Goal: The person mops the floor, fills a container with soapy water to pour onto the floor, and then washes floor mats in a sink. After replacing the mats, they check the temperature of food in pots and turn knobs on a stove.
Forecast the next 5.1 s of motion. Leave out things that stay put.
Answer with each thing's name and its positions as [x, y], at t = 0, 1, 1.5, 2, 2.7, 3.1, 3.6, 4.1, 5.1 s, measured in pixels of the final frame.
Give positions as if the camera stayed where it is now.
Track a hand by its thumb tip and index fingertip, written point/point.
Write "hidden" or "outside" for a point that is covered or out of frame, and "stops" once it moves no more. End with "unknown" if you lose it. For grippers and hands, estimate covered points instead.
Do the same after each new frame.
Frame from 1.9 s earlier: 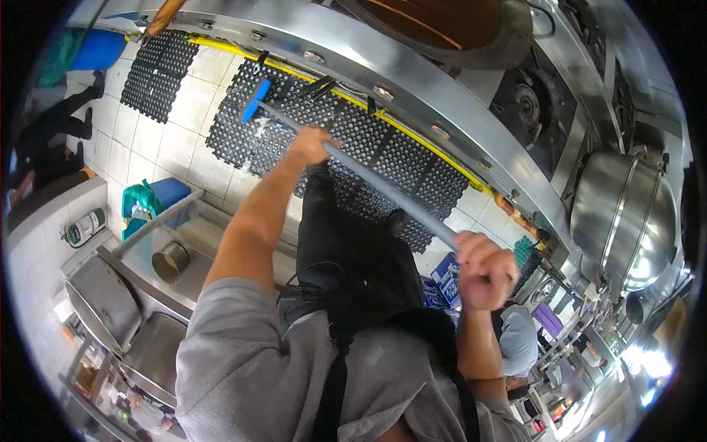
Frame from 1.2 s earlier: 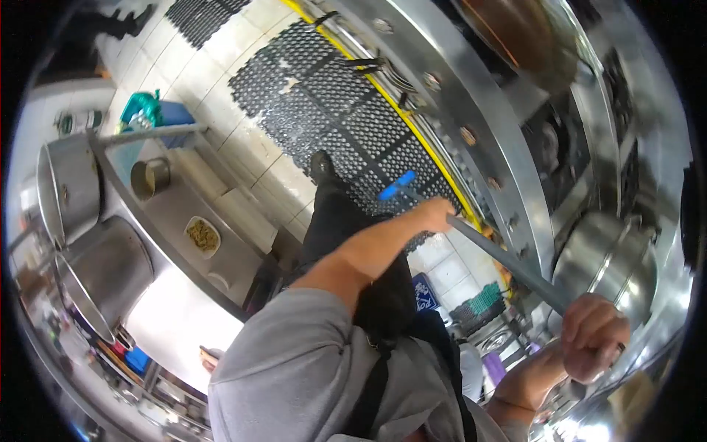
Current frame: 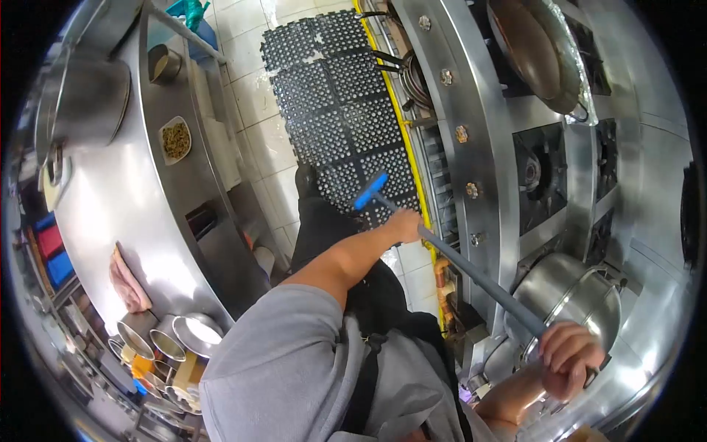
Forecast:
blue-headed scrub broom with long gray handle: [440, 245] outside outside outside outside outside outside [435, 155] [378, 56]
left hand: [425, 234]/[417, 232] outside outside outside outside outside outside [400, 196]/[399, 193] [360, 62]/[355, 54]

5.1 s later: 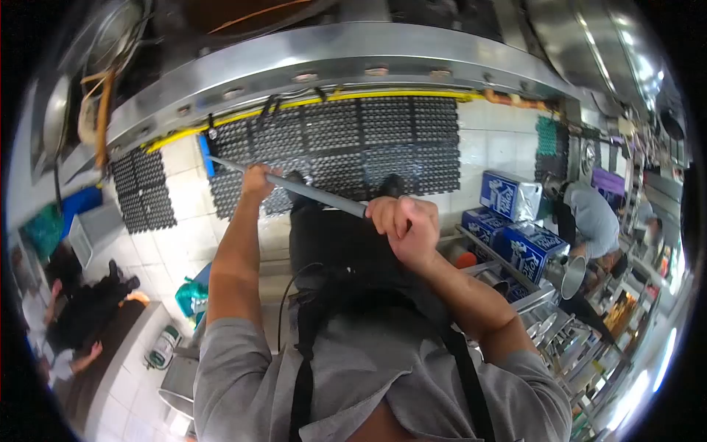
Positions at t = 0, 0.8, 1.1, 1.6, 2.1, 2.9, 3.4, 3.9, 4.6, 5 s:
blue-headed scrub broom with long gray handle: [287, 185] [542, 207] [457, 192] [273, 183] [168, 172] [51, 207] [50, 199] [49, 206] hidden hidden
left hand: [278, 169]/[268, 173] [538, 200]/[531, 200] [436, 180]/[426, 186] [213, 206]/[208, 218] [183, 286]/[178, 287] [112, 282]/[119, 282] [146, 303]/[144, 302] [58, 273]/[60, 272] [26, 186]/[27, 186] [59, 119]/[60, 121]
right hand: [415, 199]/[409, 229] [644, 285]/[638, 278] [599, 348]/[599, 327] [154, 371]/[197, 348] unknown

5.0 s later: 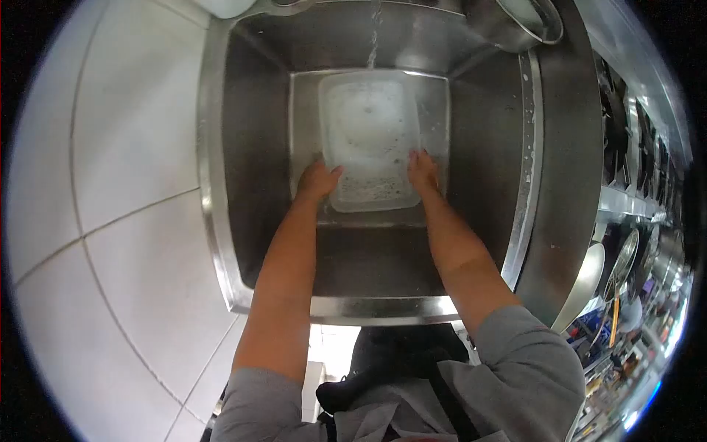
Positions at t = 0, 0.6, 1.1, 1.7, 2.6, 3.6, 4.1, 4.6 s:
clear rectangular plastic container: [370, 140] [355, 146] [355, 350] [388, 372] [415, 374] [435, 356] [469, 359] [435, 361]
left hand: [337, 166]/[323, 165] [292, 187]/[290, 195] [273, 419]/[267, 406] [352, 403]/[350, 400] [386, 397]/[384, 395] [438, 370]/[435, 365] [453, 377]/[457, 372] [425, 375]/[428, 369]
right hand: [414, 154]/[419, 153] [411, 169]/[416, 170] [431, 405]/[439, 391] [413, 404]/[416, 402] [435, 401]/[437, 400] [445, 369]/[447, 366] [468, 382]/[467, 380] [437, 378]/[435, 377]

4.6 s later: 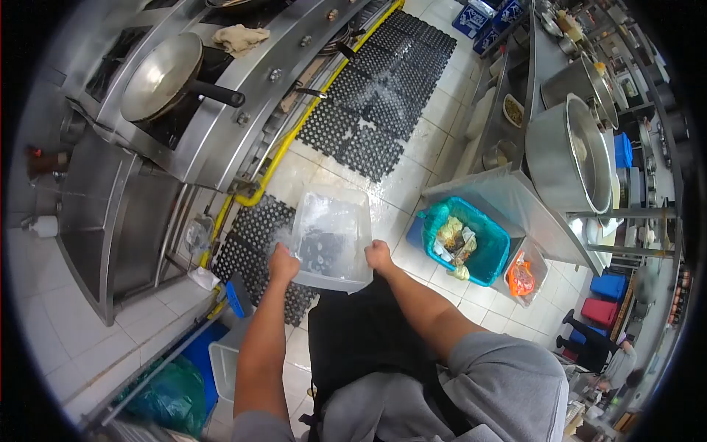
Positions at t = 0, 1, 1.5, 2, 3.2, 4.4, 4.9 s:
blue-headed scrub broom with long gray handle: [168, 354] [168, 354] [168, 354] [168, 354] hidden [182, 275] [276, 256]
clear rectangular plastic container: [331, 238] [391, 92] [351, 138] [226, 267] [94, 202] hidden hidden
left hand: [291, 257]/[286, 250] [371, 74]/[366, 77] [320, 129]/[317, 135] [213, 312]/[210, 305] unknown
right hand: [369, 246]/[370, 248] [412, 100]/[412, 101] [374, 148]/[377, 148] [262, 249]/[265, 250] [75, 182]/[83, 167] [88, 337]/[74, 315] outside/[186, 428]

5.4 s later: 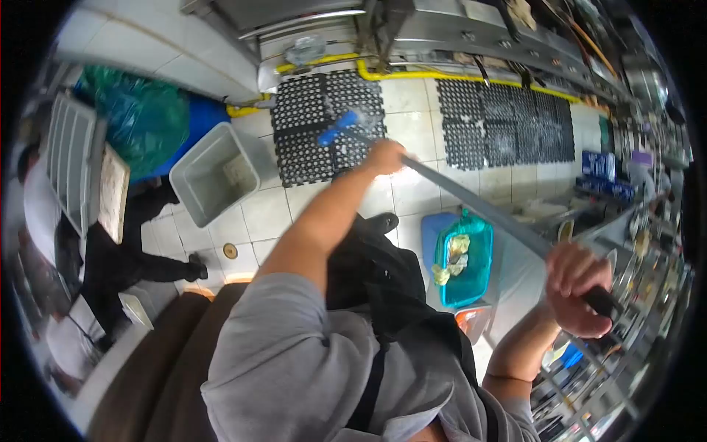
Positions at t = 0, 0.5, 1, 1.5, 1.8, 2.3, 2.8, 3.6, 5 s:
blue-headed scrub broom with long gray handle: [425, 171] [467, 203] [447, 163] [407, 127] [469, 197] [418, 228] [395, 200] [544, 199] [600, 141]
left hand: [404, 162]/[403, 160] [454, 198]/[440, 197] [438, 167]/[426, 161] [391, 138]/[376, 133] [460, 200]/[447, 198] [396, 210]/[390, 208] [380, 180]/[364, 187] [518, 205]/[500, 196] [579, 149]/[578, 142]
right hand: [607, 335]/[580, 290] [604, 305]/[583, 309] [545, 247]/[532, 251] [569, 220]/[542, 225] [616, 299]/[592, 303] [540, 303]/[525, 308] [552, 286]/[535, 293] [666, 313]/[645, 308] [625, 150]/[624, 155]

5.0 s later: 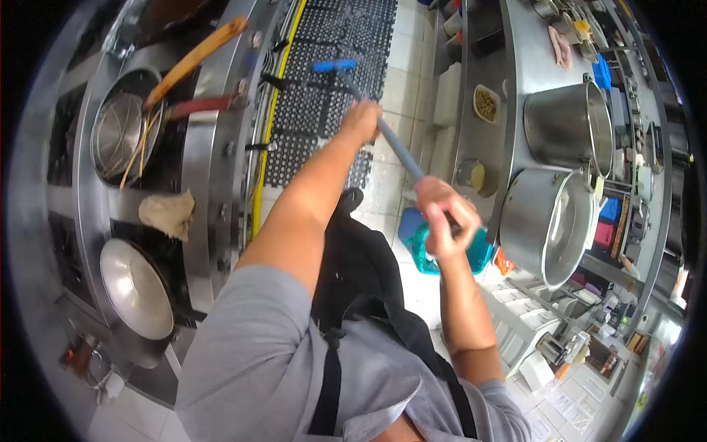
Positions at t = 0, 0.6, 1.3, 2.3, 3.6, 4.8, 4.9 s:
blue-headed scrub broom with long gray handle: [387, 133] [457, 41] outside outside outside hidden hidden
left hand: [389, 124]/[376, 120] [441, 59]/[426, 59] outside outside outside [354, 154]/[337, 160] [361, 171]/[358, 176]
right hand: [429, 205]/[436, 213] [581, 74]/[571, 91] outside unknown

